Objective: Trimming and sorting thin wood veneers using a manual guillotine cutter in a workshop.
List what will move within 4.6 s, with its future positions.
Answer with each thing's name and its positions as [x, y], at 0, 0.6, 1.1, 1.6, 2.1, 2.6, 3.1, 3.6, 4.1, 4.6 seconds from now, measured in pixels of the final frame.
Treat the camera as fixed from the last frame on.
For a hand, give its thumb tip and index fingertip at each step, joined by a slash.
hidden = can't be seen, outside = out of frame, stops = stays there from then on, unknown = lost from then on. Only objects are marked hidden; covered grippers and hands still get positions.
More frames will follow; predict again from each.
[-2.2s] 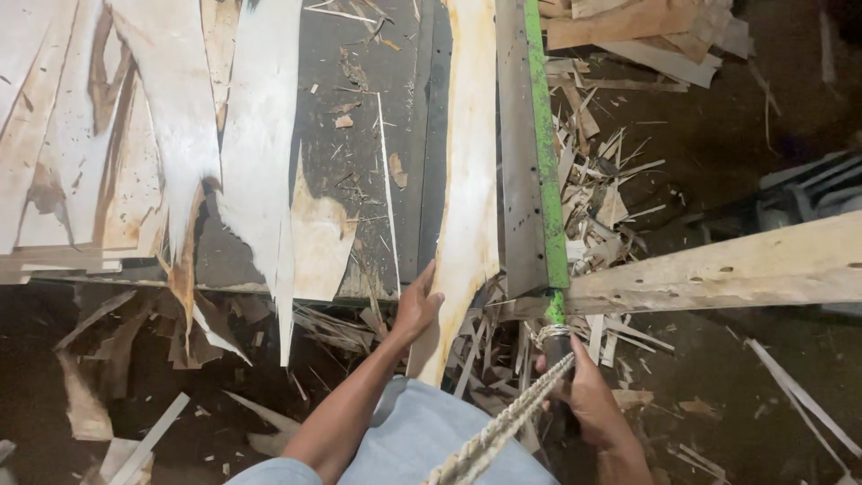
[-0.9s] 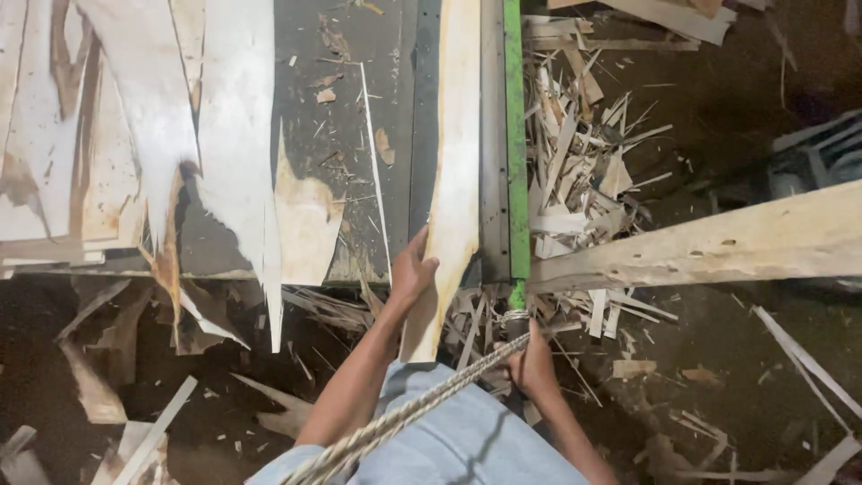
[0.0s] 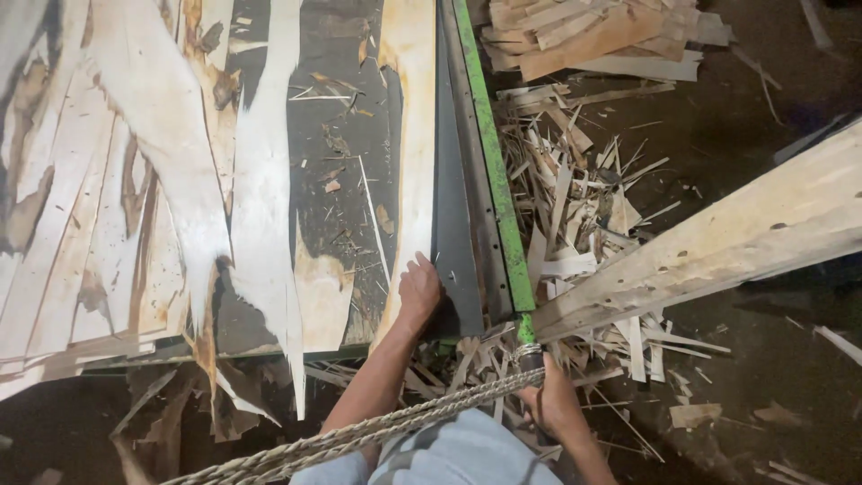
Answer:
green guillotine cutter lever: [500, 202] [513, 198] [497, 196] [475, 196] [482, 198] [495, 202] [491, 199] [482, 195] [482, 203] [480, 205]
long pale veneer strip: [416, 168] [424, 185] [423, 191] [439, 202] [450, 206] stops
left hand: [430, 276]/[415, 254] [414, 284]/[406, 261] [428, 278]/[419, 249] [444, 322]/[429, 294] [451, 299]/[438, 274] [455, 300]/[441, 274] [456, 299]/[442, 275] [454, 301]/[440, 278] [456, 298]/[442, 273] [458, 299]/[440, 266]

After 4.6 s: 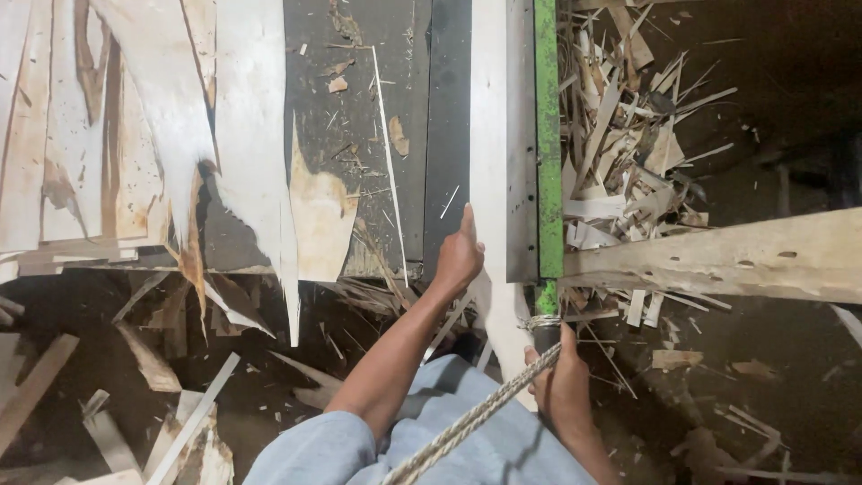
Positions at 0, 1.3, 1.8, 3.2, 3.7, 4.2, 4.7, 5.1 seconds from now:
green guillotine cutter lever: [547, 155] [533, 173] [591, 175] [554, 159] stops
long pale veneer strip: [489, 141] [486, 141] [459, 151] [448, 118] [446, 110] [378, 75] [334, 111] [234, 167]
narrow tapered yellow-edged veneer offcut: hidden hidden [491, 241] [600, 165] [525, 28] [313, 71] stops
left hand: [477, 245]/[463, 205] [479, 220]/[463, 186] [438, 249]/[428, 229] [420, 263]/[419, 253] [425, 251]/[426, 241] [419, 229]/[410, 210] [412, 211]/[399, 189] [372, 191]/[366, 184]
right hand: [527, 347]/[547, 320] [518, 336]/[536, 316] [566, 357]/[537, 327] [590, 324]/[590, 318] [540, 166]/[530, 136] [592, 296]/[585, 280] [510, 304]/[503, 297] [570, 298]/[559, 282]

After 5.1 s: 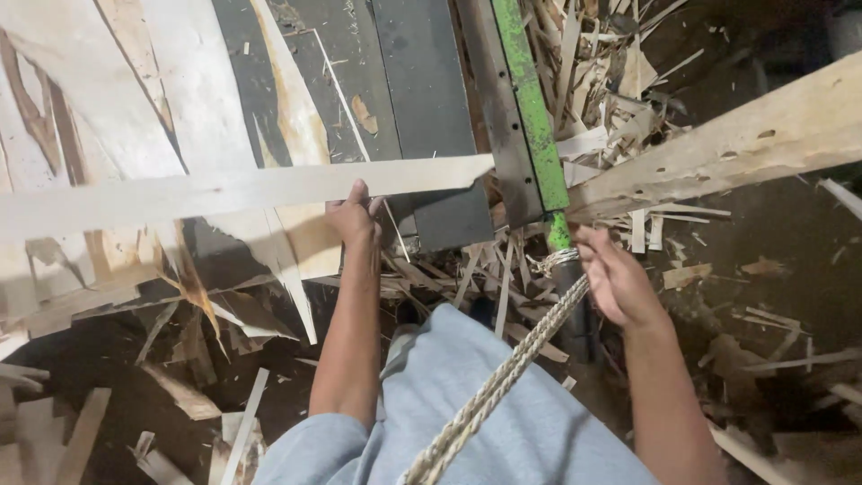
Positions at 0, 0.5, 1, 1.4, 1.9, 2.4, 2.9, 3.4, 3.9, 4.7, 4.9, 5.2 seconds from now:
green guillotine cutter lever: [533, 115] [527, 106] [492, 127] [476, 82] [477, 31] stops
long pale veneer strip: [215, 193] [243, 178] [216, 168] [178, 211] [192, 227] outside hidden hidden hidden hidden hidden hidden
wide white veneer sheet with pointed tip: [209, 108] [209, 108] [209, 108] [209, 108] [209, 108] [209, 108] [209, 108] [209, 108] [209, 108] [179, 97] [186, 100] [213, 101]
left hand: [360, 181]/[352, 176] [359, 154]/[352, 150] [369, 144]/[361, 140] [375, 206]/[367, 202] [375, 243]/[369, 235] outside/[31, 416] [361, 251]/[351, 236] [381, 249]/[371, 235] [301, 252]/[247, 255] [268, 249]/[260, 248] [327, 271]/[319, 262] [313, 293]/[326, 270]
right hand: [584, 238]/[569, 225] [567, 314]/[598, 251] [533, 302]/[547, 276] [560, 281]/[557, 278] [473, 253]/[479, 241] [259, 370]/[238, 304] [432, 315]/[436, 307] [448, 324]/[449, 327] [495, 363]/[496, 355] [456, 305]/[458, 291] [402, 275]/[394, 264] [347, 228]/[349, 208]

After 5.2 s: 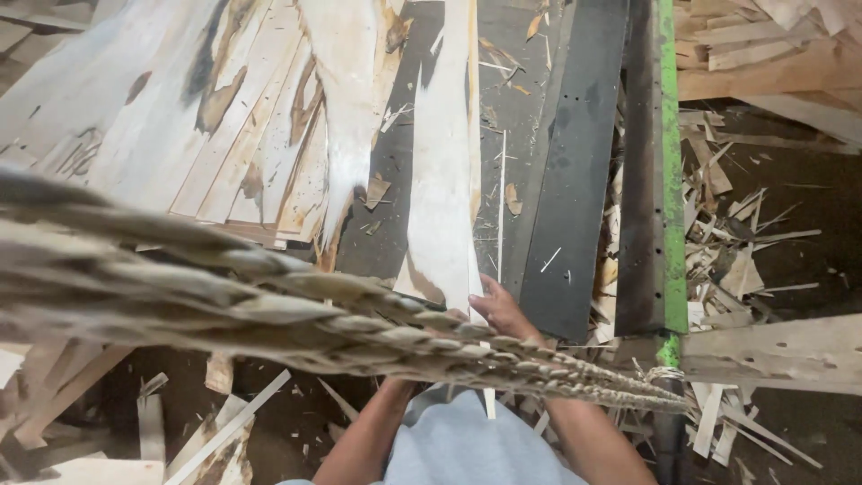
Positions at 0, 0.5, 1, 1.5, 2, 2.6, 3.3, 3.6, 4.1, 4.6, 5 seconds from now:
green guillotine cutter lever: [672, 189] [672, 189] [672, 189] [672, 189] [672, 189] [672, 189] [692, 210] [683, 210] [686, 209] [642, 232] [669, 223]
wide white veneer sheet with pointed tip: [442, 168] [457, 165] [447, 165] [511, 153] [558, 198] [571, 199] [573, 191] [576, 192] [572, 197] [571, 202] [557, 196]
left hand: [439, 327]/[451, 315] [407, 226]/[426, 238] [444, 231]/[446, 212] [485, 233]/[487, 214] [532, 264]/[536, 249] [560, 272]/[524, 239] [541, 274]/[535, 243] [550, 272]/[543, 241] [547, 269]/[541, 238] [544, 271]/[539, 242] [542, 274]/[520, 236]
right hand: [473, 293]/[474, 279] [486, 308]/[493, 280] [498, 327]/[500, 290] [527, 334]/[539, 308] [567, 356]/[577, 338] [544, 337]/[540, 320] [651, 411]/[656, 382] [620, 402]/[649, 375] [637, 398]/[669, 368] [588, 398]/[610, 390] [606, 402]/[625, 394]

